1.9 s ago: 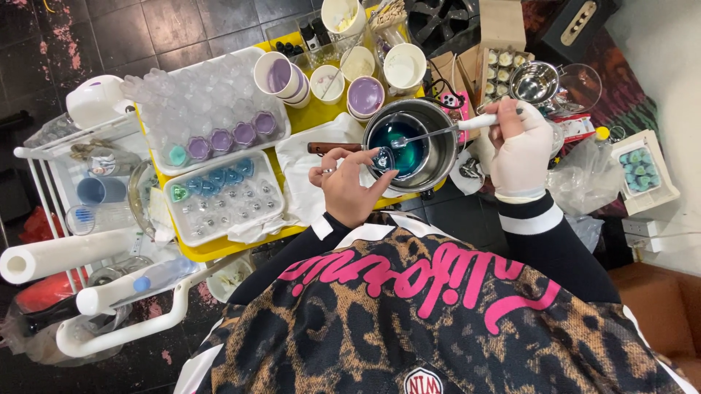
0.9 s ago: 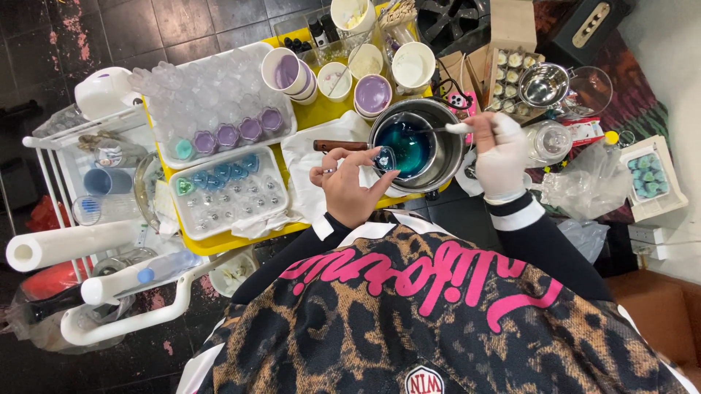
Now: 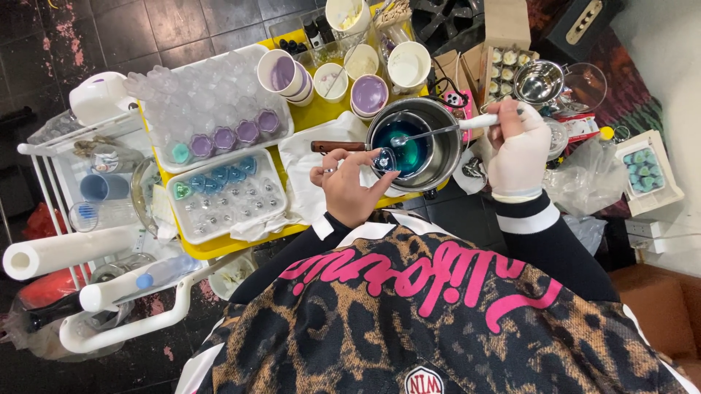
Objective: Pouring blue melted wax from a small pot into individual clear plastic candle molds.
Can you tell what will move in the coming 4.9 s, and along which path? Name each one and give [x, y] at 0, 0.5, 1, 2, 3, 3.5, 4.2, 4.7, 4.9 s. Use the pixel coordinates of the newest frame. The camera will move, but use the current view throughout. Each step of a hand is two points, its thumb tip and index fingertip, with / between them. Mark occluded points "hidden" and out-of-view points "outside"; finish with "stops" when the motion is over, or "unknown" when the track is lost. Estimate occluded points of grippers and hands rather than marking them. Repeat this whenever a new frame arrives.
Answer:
white-handled long metal spoon: [452, 128] [435, 146] [452, 128] [454, 123] [449, 130] [432, 138] [448, 135] [442, 145] [457, 122]
right hand: [509, 103]/[493, 108] [481, 140]/[474, 144] [492, 112]/[483, 121] [514, 96]/[497, 104] [501, 115]/[487, 123] [472, 111]/[458, 121] [505, 107]/[487, 120] [498, 143]/[488, 151] [499, 108]/[494, 116]

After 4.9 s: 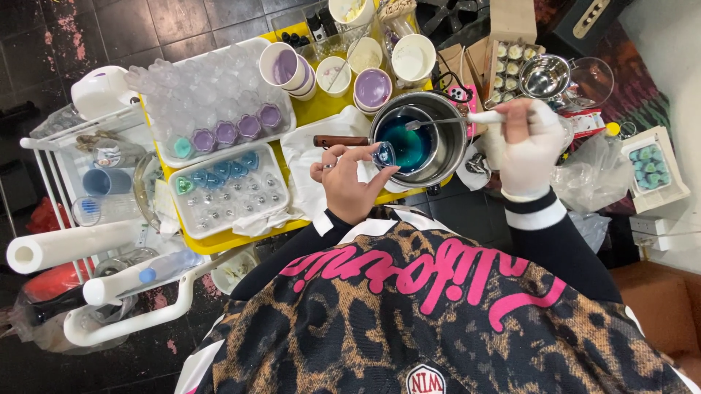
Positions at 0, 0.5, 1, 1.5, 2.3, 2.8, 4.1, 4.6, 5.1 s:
white-handled long metal spoon: [461, 118] [435, 126] [456, 115] [448, 130] [444, 123] [439, 130] [437, 118] [427, 127] [443, 113]
clear heart-shaped candle mold: [383, 154] [382, 155] [387, 156] [391, 155] [386, 158] [386, 157] [371, 158] [373, 164] [373, 157]
left hand: [394, 169]/[377, 147] [394, 171]/[375, 147] [396, 170]/[379, 148] [400, 169]/[383, 147] [396, 173]/[379, 147] [389, 174]/[379, 136] [365, 176]/[371, 141] [371, 181]/[357, 145] [375, 173]/[352, 139]
right hand: [505, 104]/[499, 111] [466, 96]/[455, 107] [508, 84]/[491, 97] [500, 101]/[482, 113] [481, 107]/[472, 112] [480, 99]/[465, 110] [466, 94]/[458, 102] [463, 91]/[450, 103] [496, 75]/[479, 91]

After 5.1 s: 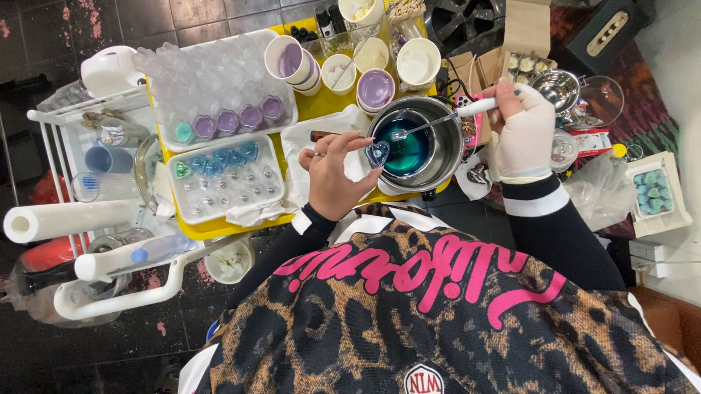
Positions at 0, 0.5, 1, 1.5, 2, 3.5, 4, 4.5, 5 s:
white-handled long metal spoon: [451, 115] [439, 131] [449, 118] [416, 129] [424, 118] [411, 136] [432, 116] [414, 139] [434, 113]
clear heart-shaped candle mold: [378, 153] [382, 153] [376, 151] [360, 154] [355, 162] [357, 161] [360, 160] [361, 153] [348, 148]
left hand: [379, 170]/[359, 134] [384, 167]/[363, 131] [374, 167]/[355, 127] [356, 171]/[335, 126] [354, 180]/[343, 147] [351, 179]/[339, 146] [358, 177]/[342, 143] [358, 171]/[346, 136] [344, 166]/[319, 127]
right hand: [506, 81]/[488, 96] [486, 109]/[476, 117] [485, 95]/[474, 102] [441, 96]/[430, 110] [468, 79]/[454, 95] [444, 101]/[431, 115] [486, 77]/[471, 93] [460, 127]/[457, 130] [492, 87]/[475, 100]

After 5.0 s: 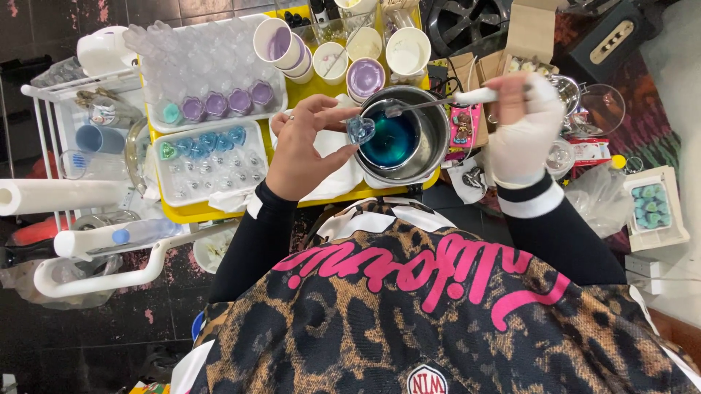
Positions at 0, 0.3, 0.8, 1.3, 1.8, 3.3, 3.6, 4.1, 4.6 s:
white-handled long metal spoon: [449, 101] [418, 115] [427, 108] [437, 107] [433, 129] [451, 105] [443, 115] [429, 127] [432, 107]
clear heart-shaped candle mold: [360, 130] [356, 132] [359, 140] [372, 139] [375, 136] [377, 150] [377, 147] [366, 139] [353, 136]
left hand: [355, 149]/[333, 107] [350, 151]/[329, 109] [354, 157]/[332, 120] [369, 156]/[351, 121] [372, 157]/[364, 120] [374, 170]/[368, 136] [374, 166]/[356, 134] [362, 156]/[337, 123] [349, 154]/[325, 117]
right hand: [510, 77]/[490, 89] [448, 89]/[439, 99] [471, 74]/[456, 88] [493, 72]/[474, 85] [483, 134]/[479, 137] [511, 65]/[493, 82] [500, 75]/[480, 93] [486, 119]/[479, 118] [475, 83]/[462, 93]

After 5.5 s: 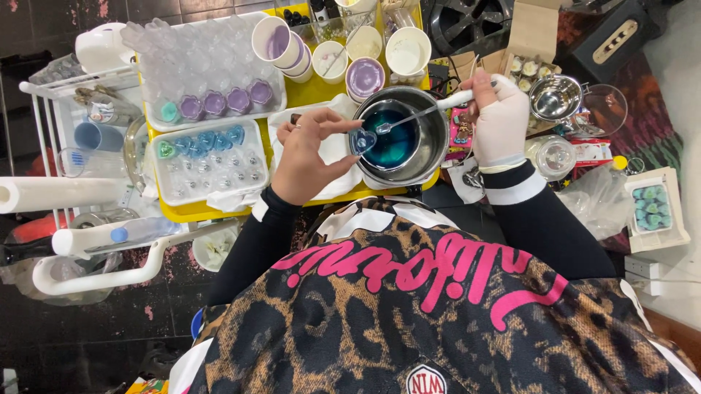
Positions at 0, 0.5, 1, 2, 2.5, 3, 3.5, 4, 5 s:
white-handled long metal spoon: [434, 107] [432, 114] [445, 116] [438, 123] [433, 117] [419, 127] [441, 107] [441, 111] [458, 94]
clear heart-shaped candle mold: [363, 140] [370, 141] [366, 140] [364, 145] [362, 147] [360, 141] [366, 145] [371, 141] [368, 124]
left hand: [356, 162]/[352, 124] [362, 158]/[345, 121] [360, 157]/[339, 124] [360, 166]/[359, 147] [360, 167]/[356, 130] [355, 160]/[338, 118] [361, 161]/[344, 123] [368, 158]/[352, 121] [360, 146]/[341, 96]
right hand: [482, 71]/[464, 89] [491, 77]/[473, 89] [517, 103]/[500, 107] [488, 99]/[475, 106] [469, 100]/[458, 105] [452, 89]/[439, 105] [492, 70]/[475, 86] [502, 73]/[481, 90] [537, 80]/[516, 89]

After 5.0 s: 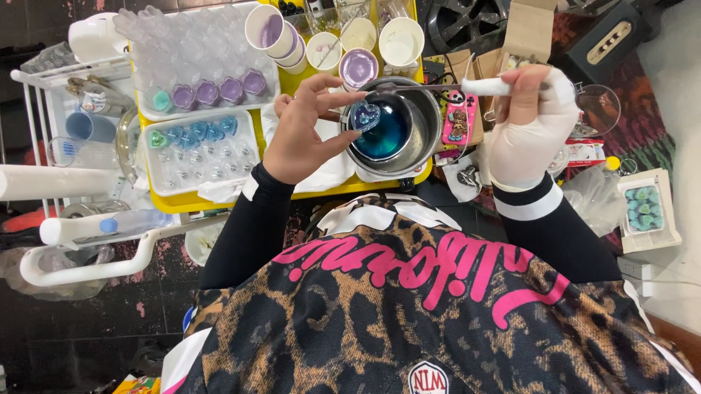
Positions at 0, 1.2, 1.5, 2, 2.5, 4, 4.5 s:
white-handled long metal spoon: [455, 88] [467, 110] [480, 107] [453, 99] stops
clear heart-shaped candle mold: [365, 116] [295, 123] [282, 122] [285, 139] [288, 158] [316, 110] [313, 113]
left hand: [356, 138]/[338, 87] [297, 146]/[260, 102] [286, 143]/[251, 103] [284, 157]/[253, 118] [286, 179]/[280, 143] [261, 189]/[211, 141] [257, 186]/[211, 140]
right hand: [533, 74]/[512, 83] [499, 87]/[505, 82] [527, 78]/[542, 72] [361, 150]/[362, 145] [303, 162]/[273, 149] [316, 127]/[318, 101] [308, 132]/[320, 107]

